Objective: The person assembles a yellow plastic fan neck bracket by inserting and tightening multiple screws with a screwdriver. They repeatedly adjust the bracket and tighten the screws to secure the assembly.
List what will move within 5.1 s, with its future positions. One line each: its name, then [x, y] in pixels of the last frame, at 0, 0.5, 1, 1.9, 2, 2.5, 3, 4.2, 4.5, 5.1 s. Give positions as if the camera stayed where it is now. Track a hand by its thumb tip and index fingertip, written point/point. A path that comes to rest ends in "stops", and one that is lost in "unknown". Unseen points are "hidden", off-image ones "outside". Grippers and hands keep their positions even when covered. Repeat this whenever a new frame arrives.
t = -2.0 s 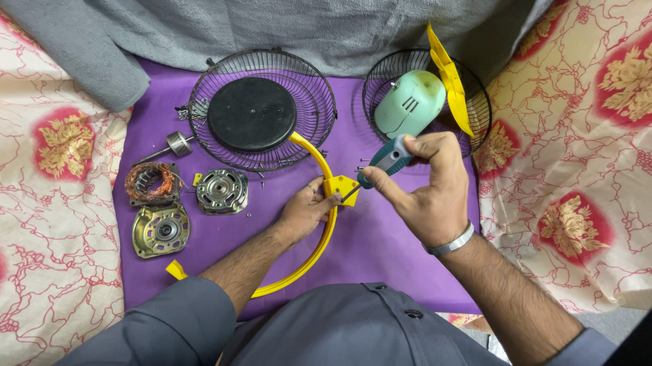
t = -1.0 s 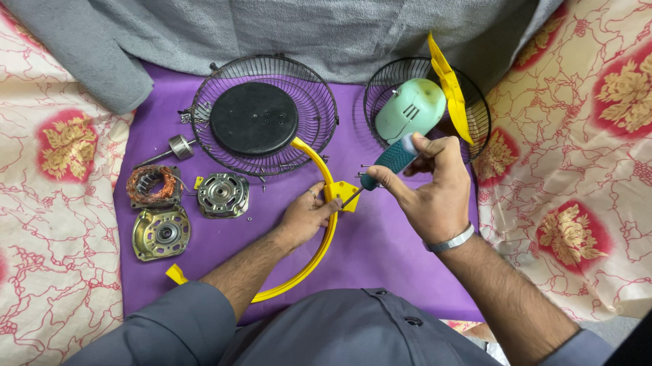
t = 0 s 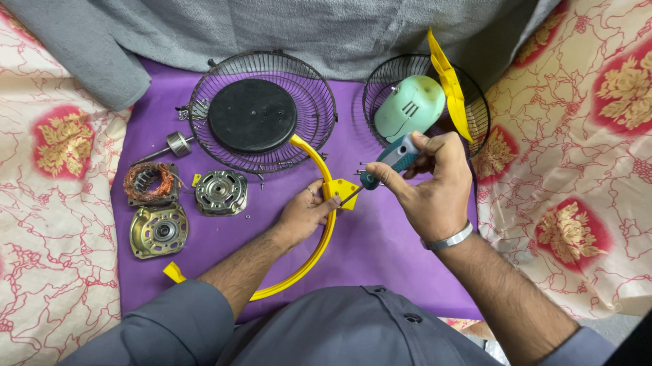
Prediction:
teal-handled screwdriver: [381, 169] [377, 170] [379, 178] [365, 169] [369, 173] [373, 169] [369, 175] [380, 182] [379, 179] [378, 175]
left hand: [337, 200]/[329, 181] [335, 200]/[328, 183] [335, 198]/[337, 193] [336, 198]/[336, 192] [335, 198]/[337, 192] [335, 199]/[336, 192] [336, 200]/[337, 193] [338, 201]/[340, 195] [337, 201]/[340, 190] [339, 197]/[341, 189]
right hand: [379, 169]/[422, 142] [385, 180]/[415, 150] [375, 163]/[420, 155] [368, 181]/[392, 153] [360, 175]/[396, 153] [365, 176]/[402, 150] [369, 184]/[401, 161] [372, 179]/[413, 156] [378, 184]/[412, 162] [372, 183]/[408, 158]

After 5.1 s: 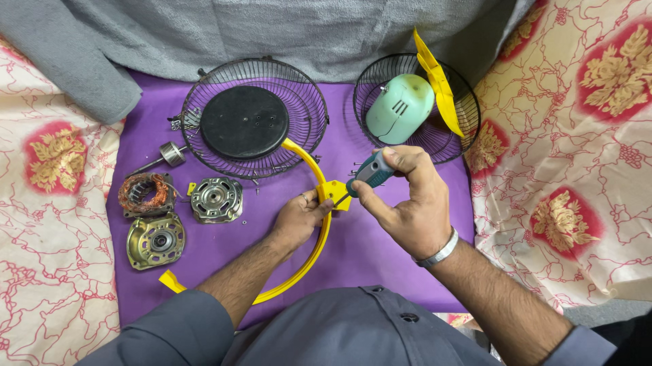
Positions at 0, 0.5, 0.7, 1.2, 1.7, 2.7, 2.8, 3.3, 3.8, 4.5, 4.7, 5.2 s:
yellow curved plastic fan bracket: [327, 198] [313, 179] [309, 172] [300, 183] [300, 185] [298, 183] [297, 182] [296, 183] [302, 181] [292, 200] [285, 203] [288, 208]
teal-handled screwdriver: [364, 178] [387, 191] [378, 213] [357, 217] [354, 209] [350, 209] [349, 209] [348, 214] [359, 226] [385, 228] [373, 213] [373, 213]
left hand: [330, 201]/[332, 193] [322, 186]/[321, 171] [312, 180]/[309, 164] [308, 196]/[300, 177] [306, 199]/[294, 176] [305, 193]/[299, 179] [303, 194]/[297, 181] [303, 194]/[291, 178] [306, 193]/[296, 175] [302, 215]/[290, 195] [292, 217]/[278, 192] [290, 221]/[291, 206]
right hand: [359, 186]/[391, 160] [395, 203]/[431, 181] [386, 228]/[391, 204] [366, 234]/[365, 214] [364, 223]/[366, 211] [351, 228]/[356, 212] [348, 223]/[353, 209] [352, 216]/[355, 221] [362, 211]/[356, 218] [388, 229]/[391, 215] [384, 196]/[385, 187] [355, 177]/[355, 172]

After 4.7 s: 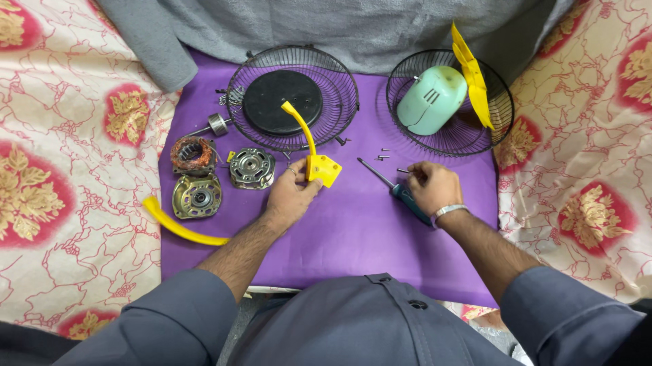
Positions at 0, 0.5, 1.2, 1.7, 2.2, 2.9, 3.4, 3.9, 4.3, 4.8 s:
yellow curved plastic fan bracket: [316, 171] [318, 175] [318, 171] [301, 155] [309, 161] [312, 167] [315, 169] [320, 173] [330, 173] [338, 171]
small metal screw: hidden hidden hidden hidden hidden [400, 167] [393, 162] [384, 156] [344, 162] [348, 161]
left hand: [320, 183]/[311, 161] [318, 186]/[320, 174] [320, 188]/[314, 160] [292, 170]/[300, 151] [307, 174]/[313, 143] [315, 185]/[311, 151] [319, 178]/[320, 162] [324, 184]/[325, 169] [337, 185]/[336, 165] [344, 183]/[343, 161]
right hand: [410, 177]/[412, 169] [385, 158]/[385, 154] [383, 157]/[383, 155] [391, 158]/[395, 151] [400, 164]/[407, 151] [401, 173]/[406, 162] [402, 168]/[397, 163] [389, 152]/[390, 140] [349, 156]/[359, 146] [351, 157]/[363, 146]

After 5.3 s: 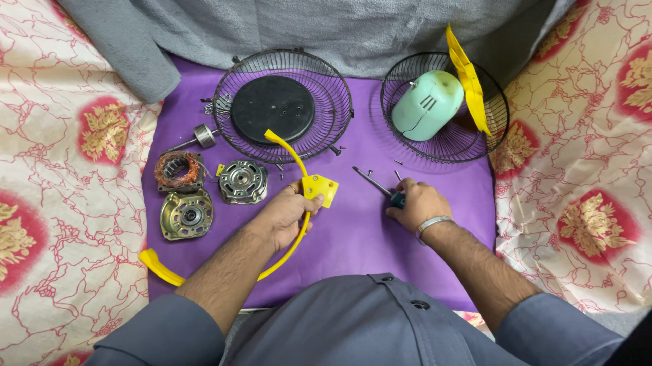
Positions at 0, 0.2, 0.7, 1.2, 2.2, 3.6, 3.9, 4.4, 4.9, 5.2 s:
yellow curved plastic fan bracket: [312, 191] [305, 190] [297, 185] [299, 185] [292, 163] [320, 194] [323, 192] [324, 194] [319, 181] [318, 180]
teal-handled screwdriver: [396, 199] [394, 197] [362, 202] [360, 199] [369, 192] [376, 196] [386, 207] [381, 211] [378, 189] [377, 204]
small metal screw: [315, 180] [311, 181] [309, 176] [308, 177] [311, 155] [330, 186] [333, 189] [333, 189] [329, 178] [328, 179]
left hand: [322, 203]/[319, 185] [315, 202]/[309, 185] [307, 196]/[301, 179] [309, 197]/[302, 179] [303, 174]/[286, 148] [332, 200]/[311, 178] [332, 204]/[315, 182] [333, 205]/[313, 181] [327, 193]/[309, 169] [326, 195]/[308, 171]
right hand: [390, 213]/[402, 190] [386, 206]/[394, 189] [365, 219]/[358, 191] [368, 222]/[363, 186] [375, 216]/[385, 196] [393, 215]/[397, 195] [398, 200]/[400, 218] [400, 213]/[391, 218] [391, 207]/[399, 189] [394, 205]/[393, 216]

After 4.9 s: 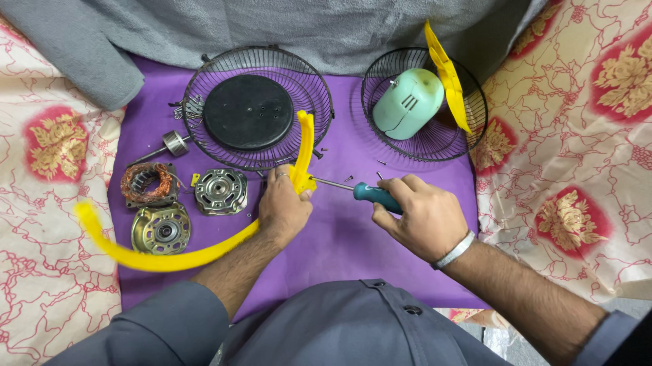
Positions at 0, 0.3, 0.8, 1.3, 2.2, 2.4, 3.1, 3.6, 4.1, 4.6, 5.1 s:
teal-handled screwdriver: [364, 192] [363, 206] [366, 197] [365, 200] [364, 205] [368, 208] [365, 210] [357, 204] stops
right hand: [376, 207]/[384, 188] [378, 203]/[378, 214] [377, 208]/[388, 200] [373, 217]/[388, 202] [373, 214]/[391, 213] [375, 213]/[380, 216] [370, 210]/[377, 221] [360, 219]/[375, 211] [361, 212]/[369, 220] [359, 224]/[366, 210] [355, 215]/[361, 209]

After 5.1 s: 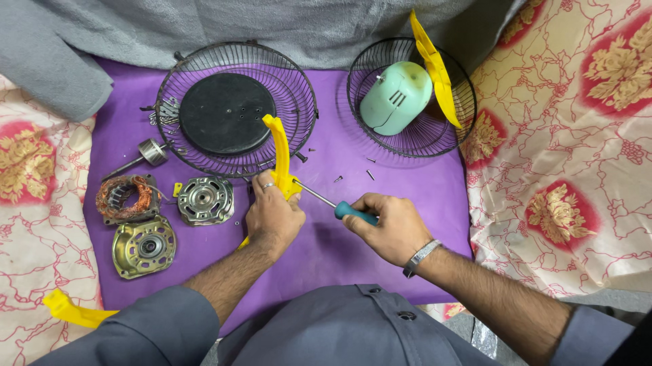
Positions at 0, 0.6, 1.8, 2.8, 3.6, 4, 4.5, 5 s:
yellow curved plastic fan bracket: [285, 184] [288, 183] [286, 182] [294, 187] [252, 193] [219, 157] [188, 164] [195, 175]
teal-handled screwdriver: [344, 210] [344, 217] [346, 208] [403, 210] hidden hidden [435, 241] [435, 241]
left hand: [298, 197]/[273, 174] [300, 199]/[276, 175] [299, 196]/[273, 174] [303, 199]/[284, 175] [326, 192]/[320, 162] [295, 163]/[306, 156] [283, 161]/[269, 132] [303, 182]/[308, 146]
right hand: [345, 219]/[351, 212] [347, 218]/[346, 225] [345, 217]/[352, 213] [407, 213]/[404, 219] [375, 172]/[350, 169] [336, 184]/[326, 156] [326, 192]/[319, 155] [328, 185]/[325, 163]

